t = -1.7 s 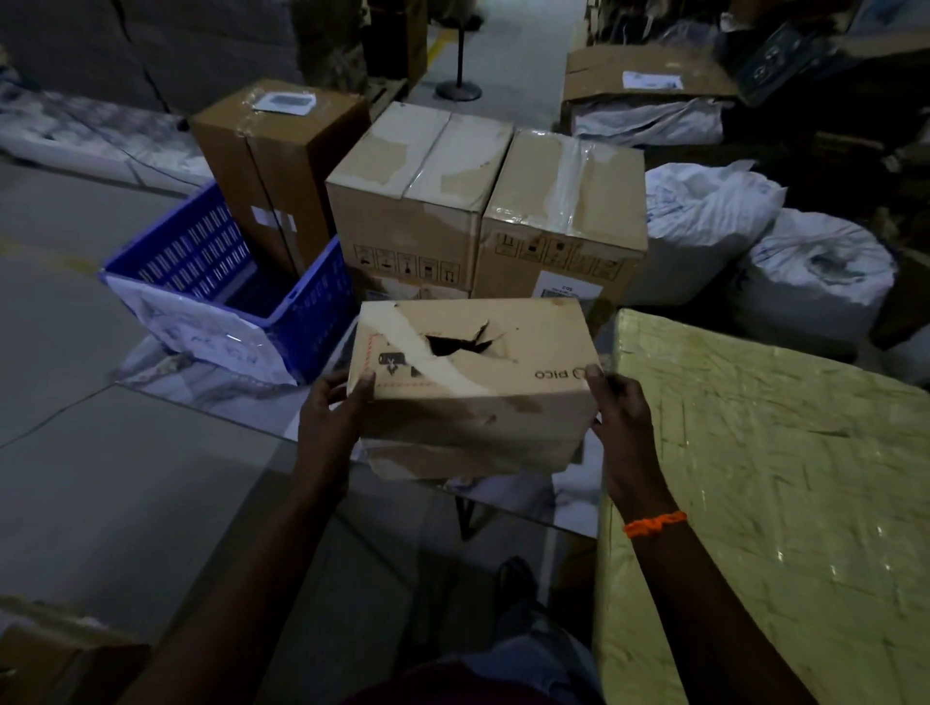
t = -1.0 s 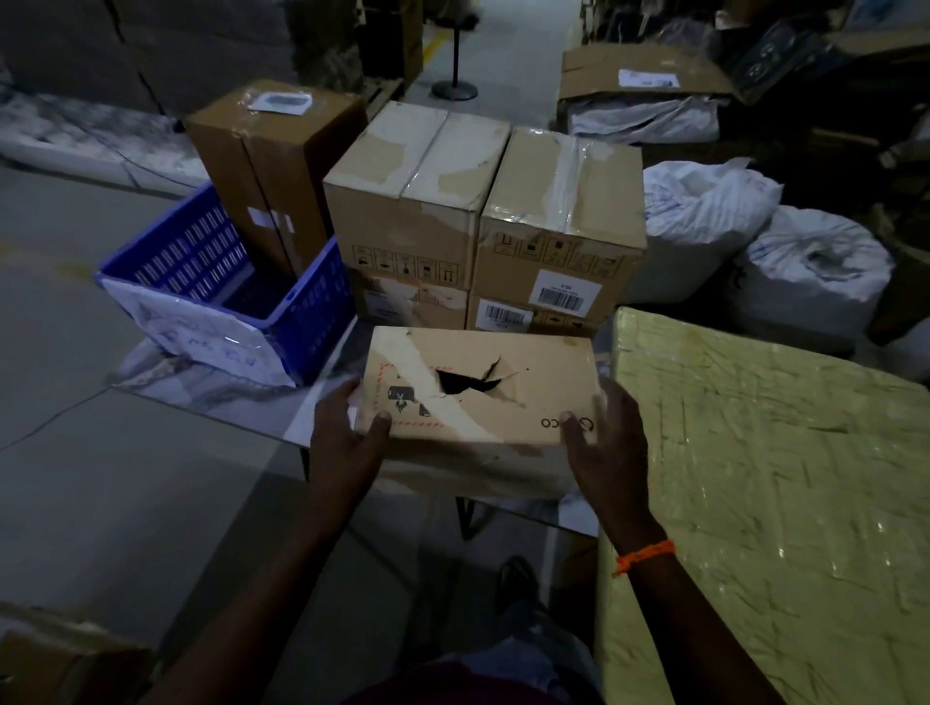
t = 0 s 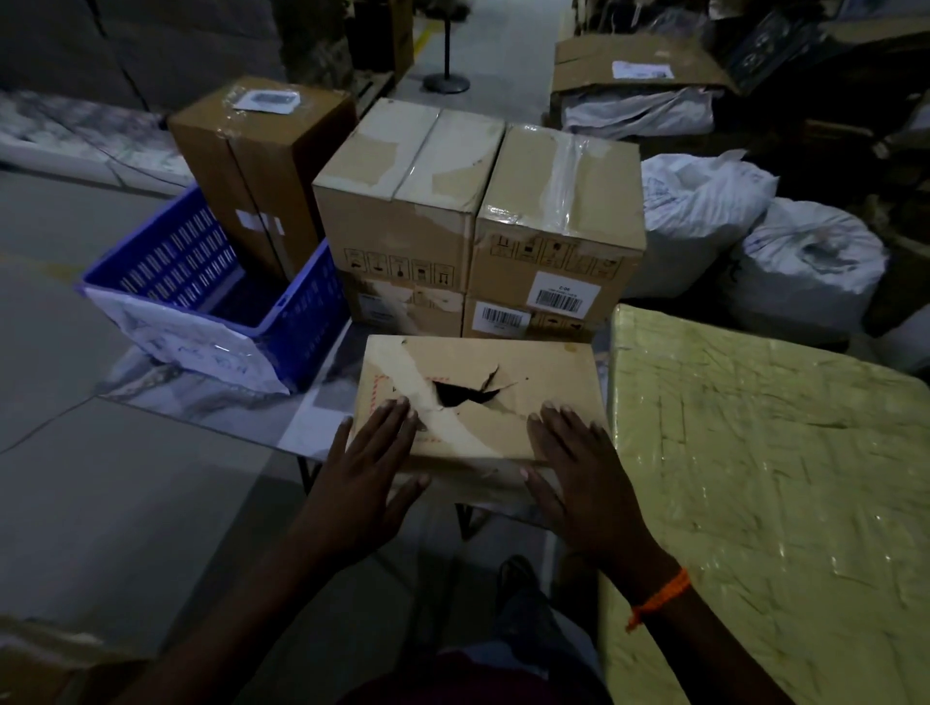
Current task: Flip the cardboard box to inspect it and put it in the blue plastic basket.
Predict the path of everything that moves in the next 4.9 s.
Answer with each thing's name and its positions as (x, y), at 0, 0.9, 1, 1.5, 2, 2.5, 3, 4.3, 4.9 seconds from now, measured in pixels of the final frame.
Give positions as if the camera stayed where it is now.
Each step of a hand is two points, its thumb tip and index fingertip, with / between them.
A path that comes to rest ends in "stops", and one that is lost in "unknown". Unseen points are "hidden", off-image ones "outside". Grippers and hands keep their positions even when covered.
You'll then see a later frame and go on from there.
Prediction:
torn PICO cardboard box: (478, 414) (476, 424) (472, 445) (481, 432) (476, 438) (476, 438) (476, 438) (475, 415) (471, 400)
left hand: (422, 475)/(412, 416) (380, 466)/(369, 422) (380, 454)/(353, 404) (395, 413)/(385, 384) (432, 420)/(421, 380) (439, 426)/(426, 384) (437, 504)/(430, 459) (384, 367)/(382, 350) (438, 380)/(422, 343)
right hand: (529, 465)/(536, 418) (563, 467)/(581, 436) (564, 453)/(584, 421) (553, 406)/(570, 390) (522, 409)/(550, 372) (514, 418)/(529, 385) (525, 497)/(524, 463) (556, 374)/(570, 382) (495, 385)/(512, 354)

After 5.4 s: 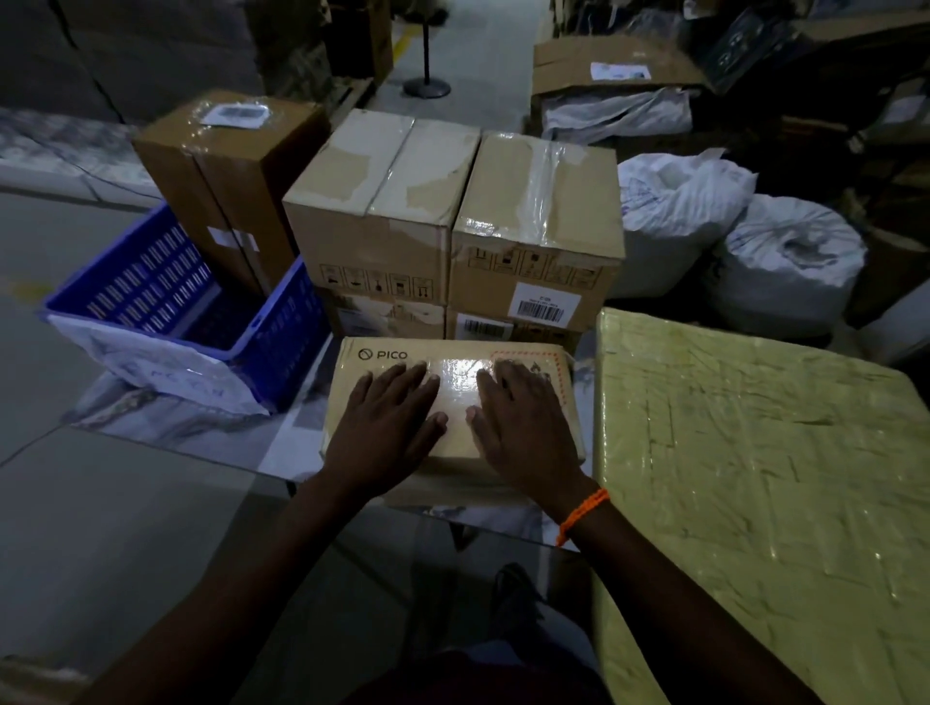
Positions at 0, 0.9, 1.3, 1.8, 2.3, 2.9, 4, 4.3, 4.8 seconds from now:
torn PICO cardboard box: (453, 417) (454, 423) (450, 449) (456, 463) (459, 450) (459, 450) (467, 458) (471, 421) (400, 410)
left hand: (439, 416)/(434, 382) (363, 464)/(347, 417) (353, 448)/(335, 432) (387, 428)/(365, 407) (441, 436)/(438, 399) (450, 481)/(443, 445) (411, 538)/(413, 498) (445, 548)/(421, 475) (351, 481)/(298, 410)
right hand: (476, 406)/(485, 373) (539, 488)/(578, 438) (543, 473)/(562, 446) (531, 417)/(548, 421) (468, 436)/(477, 397) (478, 477)/(479, 442) (545, 526)/(570, 497) (542, 461)/(578, 421) (450, 480)/(424, 439)

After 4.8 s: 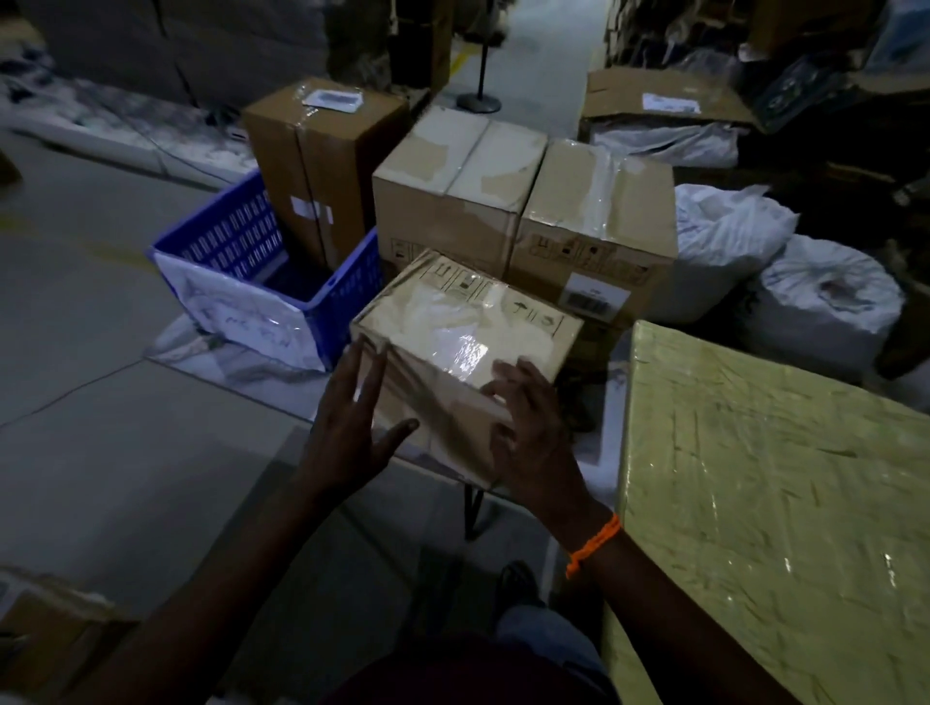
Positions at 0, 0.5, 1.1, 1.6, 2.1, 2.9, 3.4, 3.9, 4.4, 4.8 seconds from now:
torn PICO cardboard box: (465, 363) (498, 358) (507, 361) (507, 361) (507, 361) (484, 419) (487, 422) (494, 427) (518, 418) (525, 405)
left hand: (415, 420)/(378, 351) (443, 386)/(447, 333) (493, 327)/(482, 295) (489, 345)/(485, 317) (473, 379)/(486, 347) (412, 410)/(397, 374) (442, 411)/(428, 377) (421, 473)/(419, 453) (453, 385)/(445, 349) (469, 373)/(450, 337)
right hand: (505, 428)/(488, 387) (585, 406)/(564, 359) (509, 322)/(511, 297) (507, 338)/(515, 316) (532, 377)/(540, 347) (548, 403)/(565, 373) (534, 414)/(555, 387) (580, 479)/(572, 466) (613, 382)/(599, 375) (614, 372)/(607, 364)

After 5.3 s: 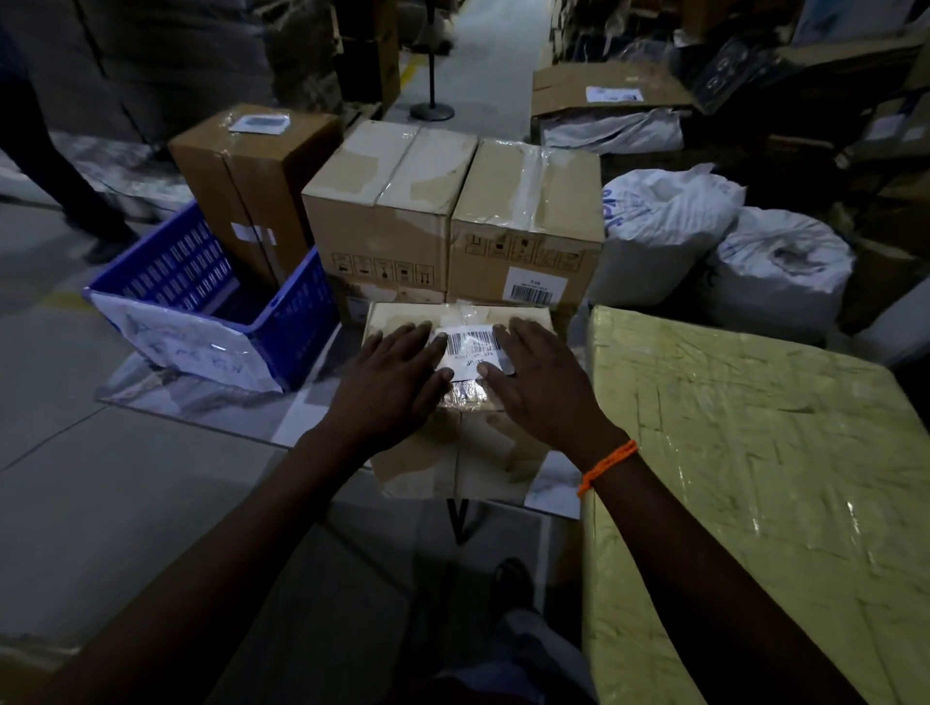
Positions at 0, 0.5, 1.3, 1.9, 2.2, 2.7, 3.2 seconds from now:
torn PICO cardboard box: (458, 398) (458, 398) (434, 403) (218, 231) (129, 137) (135, 152) (189, 218)
left hand: (446, 373)/(439, 336) (433, 405)/(431, 371) (365, 394)/(341, 348) (103, 138)/(83, 107) (15, 37)/outside (54, 104)/(55, 89) (101, 186)/(107, 191)
right hand: (486, 363)/(503, 333) (492, 414)/(510, 369) (494, 426)/(530, 381) (301, 225)/(353, 176) (219, 140)/(268, 91) (200, 182)/(240, 143) (246, 278)/(278, 243)

